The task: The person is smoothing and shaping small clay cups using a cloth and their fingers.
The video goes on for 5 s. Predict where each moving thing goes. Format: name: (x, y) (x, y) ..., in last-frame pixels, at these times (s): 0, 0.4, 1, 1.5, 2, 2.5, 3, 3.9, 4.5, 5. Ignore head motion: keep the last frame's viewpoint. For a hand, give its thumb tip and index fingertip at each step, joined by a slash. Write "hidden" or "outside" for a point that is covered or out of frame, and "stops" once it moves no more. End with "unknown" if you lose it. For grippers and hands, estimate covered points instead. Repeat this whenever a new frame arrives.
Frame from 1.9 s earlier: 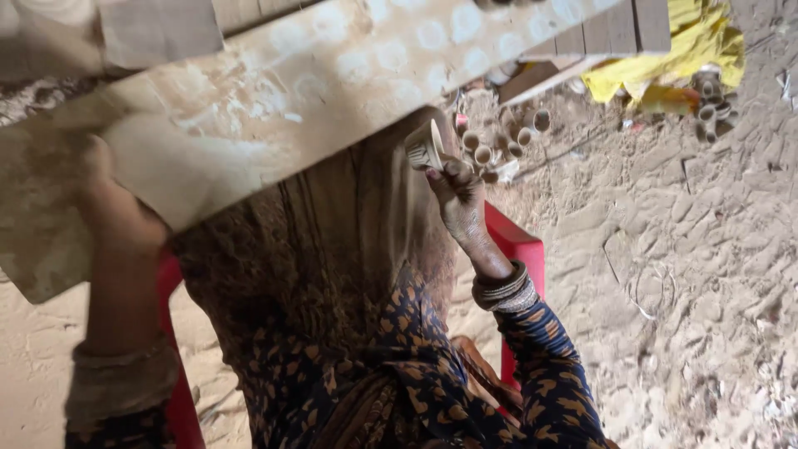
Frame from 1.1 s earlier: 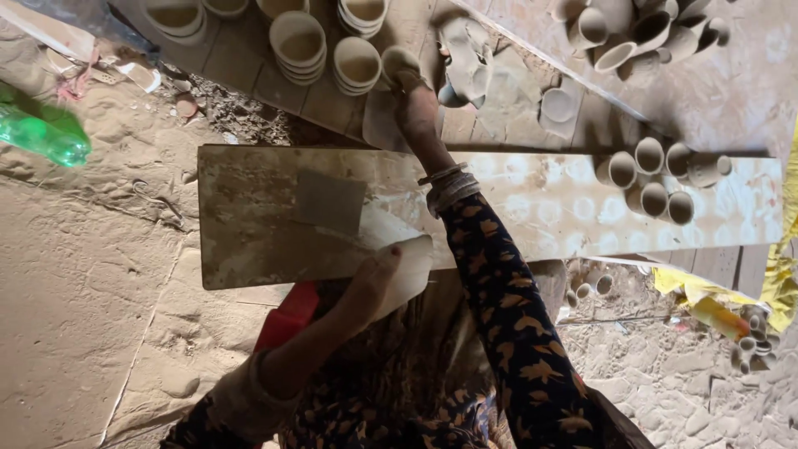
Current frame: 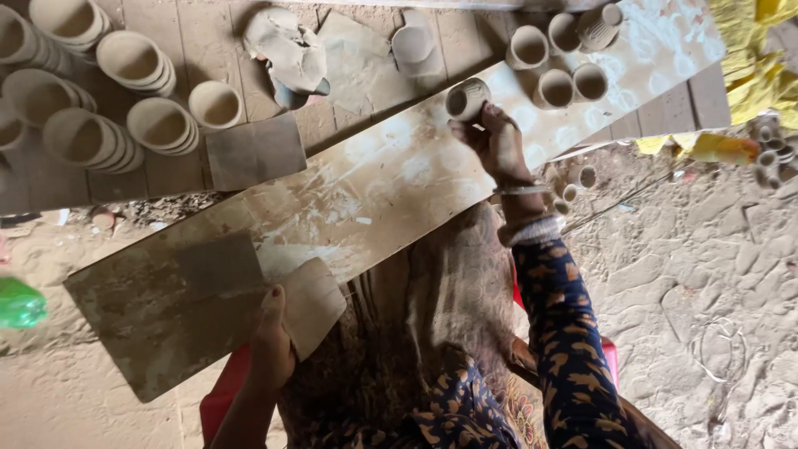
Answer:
small ribbed clay cup: (468, 101) (429, 173) (439, 250) (311, 320) (366, 291) (371, 309) (505, 382) (536, 354) (493, 310) (517, 308)
dusty beige sanding cloth: (312, 306) (313, 296) (314, 296) (304, 264) (322, 265) (334, 250) (406, 270) (448, 300) (458, 262) (470, 294)
left hand: (274, 290)/(296, 283) (279, 282)/(288, 273) (283, 281)/(304, 270) (274, 274)/(307, 251) (289, 272)/(315, 253) (305, 254)/(334, 224) (397, 269)/(411, 233) (442, 329)/(451, 241) (480, 280)/(470, 220) (478, 304)/(459, 235)
right hand: (487, 108)/(475, 107) (450, 171)/(419, 165) (483, 209)/(438, 196) (333, 310)/(348, 258) (384, 287)/(408, 235) (368, 291)/(361, 282) (436, 305)/(433, 300) (511, 297)/(500, 281) (470, 290)/(470, 288) (488, 290)/(492, 305)

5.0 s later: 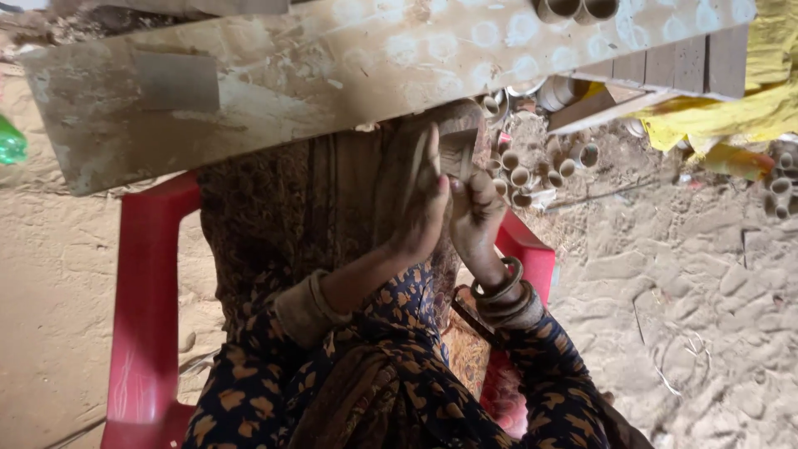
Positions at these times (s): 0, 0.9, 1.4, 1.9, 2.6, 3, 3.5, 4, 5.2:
small ribbed clay cup: (456, 152) (438, 171) (433, 171) (441, 163) (443, 166) (443, 165) (431, 172) (443, 166) (457, 168)
dusty beige sanding cloth: (425, 160) (420, 140) (410, 142) (391, 154) (422, 147) (428, 156) (384, 158) (404, 157) (450, 191)
left hand: (426, 157)/(428, 110) (408, 145)/(398, 99) (404, 138)/(406, 103) (361, 124)/(386, 98) (433, 163)/(434, 126) (436, 167)/(436, 132) (358, 136)/(369, 135) (387, 173)/(404, 134) (452, 188)/(450, 143)
right hand: (452, 188)/(452, 198) (434, 201)/(428, 193) (426, 200)/(418, 202) (459, 187)/(452, 167) (445, 190)/(445, 197) (449, 186)/(449, 186) (456, 184)/(449, 168) (475, 167)/(456, 156) (454, 183)/(456, 175)

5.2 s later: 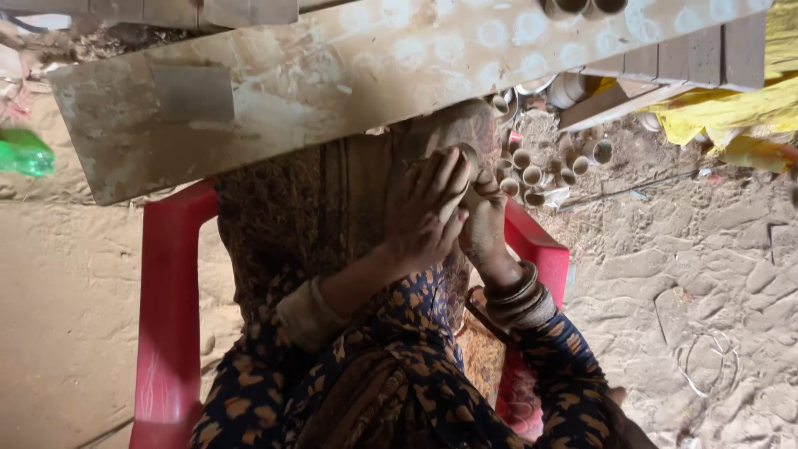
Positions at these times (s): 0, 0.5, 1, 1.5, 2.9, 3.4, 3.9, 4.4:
small ribbed clay cup: (461, 165) (428, 173) (439, 166) (443, 179) (423, 185) (404, 199) (436, 186) (416, 183)
dusty beige sanding cloth: (454, 187) (408, 147) (410, 146) (437, 169) (401, 168) (417, 169) (420, 164) (398, 166)
left hand: (456, 185)/(453, 140) (384, 142)/(418, 118) (389, 173)/(413, 121) (442, 204)/(444, 167) (409, 176)/(413, 142) (396, 158)/(422, 154) (427, 202)/(423, 158) (413, 163)/(421, 153)
right hand: (458, 180)/(460, 172) (434, 200)/(437, 185) (448, 193)/(449, 178) (439, 197)/(434, 186) (430, 207)/(423, 193) (416, 224)/(413, 200) (435, 202)/(431, 194) (431, 205)/(423, 190)

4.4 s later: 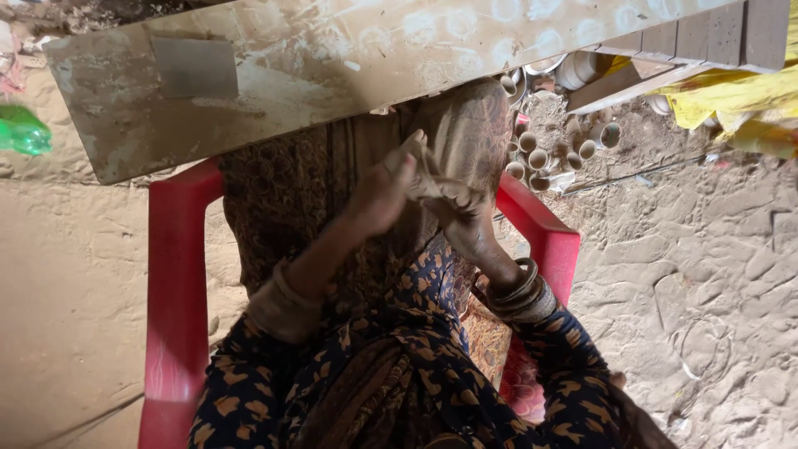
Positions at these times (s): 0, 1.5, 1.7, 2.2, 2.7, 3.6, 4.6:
small ribbed clay cup: (423, 176) (413, 185) (425, 192) hidden hidden hidden (441, 117)
dusty beige sanding cloth: (405, 158) (407, 214) (404, 224) (450, 191) (457, 103) (459, 59) (428, 78)
left hand: (421, 155)/(429, 145) (388, 154)/(426, 157) (415, 162)/(443, 170) (494, 216)/(496, 164) (478, 103)/(493, 68) (479, 79)/(482, 55) (433, 53)/(441, 41)
right hand: (438, 199)/(430, 184) (438, 188)/(437, 163) (423, 197)/(434, 170) (443, 167)/(454, 152) (459, 97)/(447, 106) (445, 104)/(439, 111) (440, 111)/(430, 117)

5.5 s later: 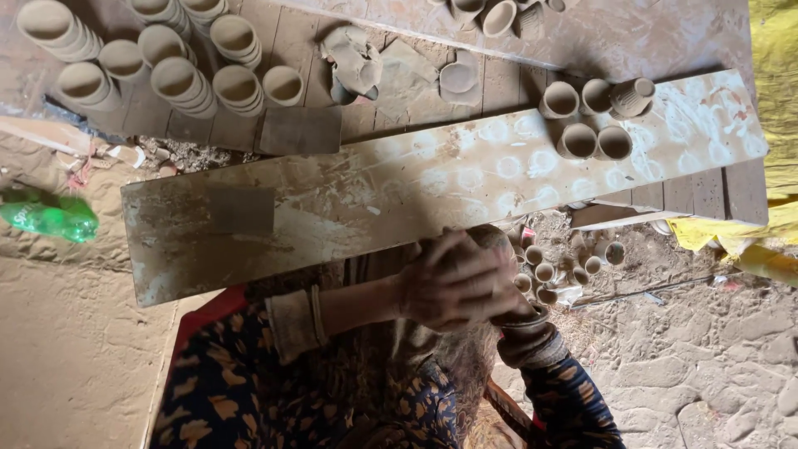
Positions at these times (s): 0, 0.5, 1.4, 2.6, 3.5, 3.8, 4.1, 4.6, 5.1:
small ribbed clay cup: (444, 240) (443, 237) hidden (457, 240) (523, 207) (460, 228) (438, 239) (463, 252) (466, 263)
dusty beige sanding cloth: (429, 242) (427, 248) hidden (400, 235) (362, 211) (410, 234) (418, 227) (418, 232) (451, 278)
left hand: (492, 285)/(500, 253) (444, 202)/(455, 193) (469, 226)/(471, 207) (396, 197)/(412, 197) (356, 204)/(371, 179) (399, 221)/(412, 205) (391, 225)/(402, 204) (458, 268)/(465, 248) (453, 269)/(456, 268)
right hand: (432, 236)/(433, 224) (434, 250)/(441, 240) (443, 248)/(438, 244) (460, 237)/(447, 239) (495, 218)/(504, 195) (456, 243)/(454, 228) (437, 251)/(434, 231) (461, 241)/(457, 231) (476, 246)/(474, 237)

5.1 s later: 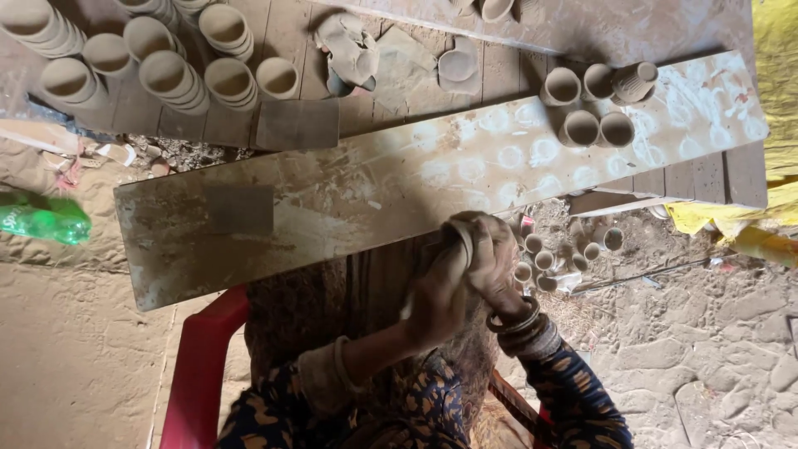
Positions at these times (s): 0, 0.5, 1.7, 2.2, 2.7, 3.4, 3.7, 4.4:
small ribbed clay cup: (461, 243) (463, 250) (459, 230) (466, 235) (466, 231) (460, 221) (465, 229) (506, 223)
dusty beige sanding cloth: (446, 258) (447, 265) (424, 236) (457, 249) (430, 237) (436, 231) (432, 240) (368, 214)
left hand: (448, 250)/(452, 249) (454, 248)/(458, 232) (427, 230)/(451, 234) (471, 253)/(477, 242) (444, 226)/(452, 215) (458, 237)/(467, 237) (448, 249)/(458, 237) (363, 211)/(371, 195)
right hand: (471, 225)/(469, 217) (456, 220)/(454, 212) (470, 219)/(455, 208) (477, 227)/(488, 210) (467, 217)/(465, 202) (470, 203)/(460, 210) (484, 208)/(458, 207) (536, 205)/(478, 228)

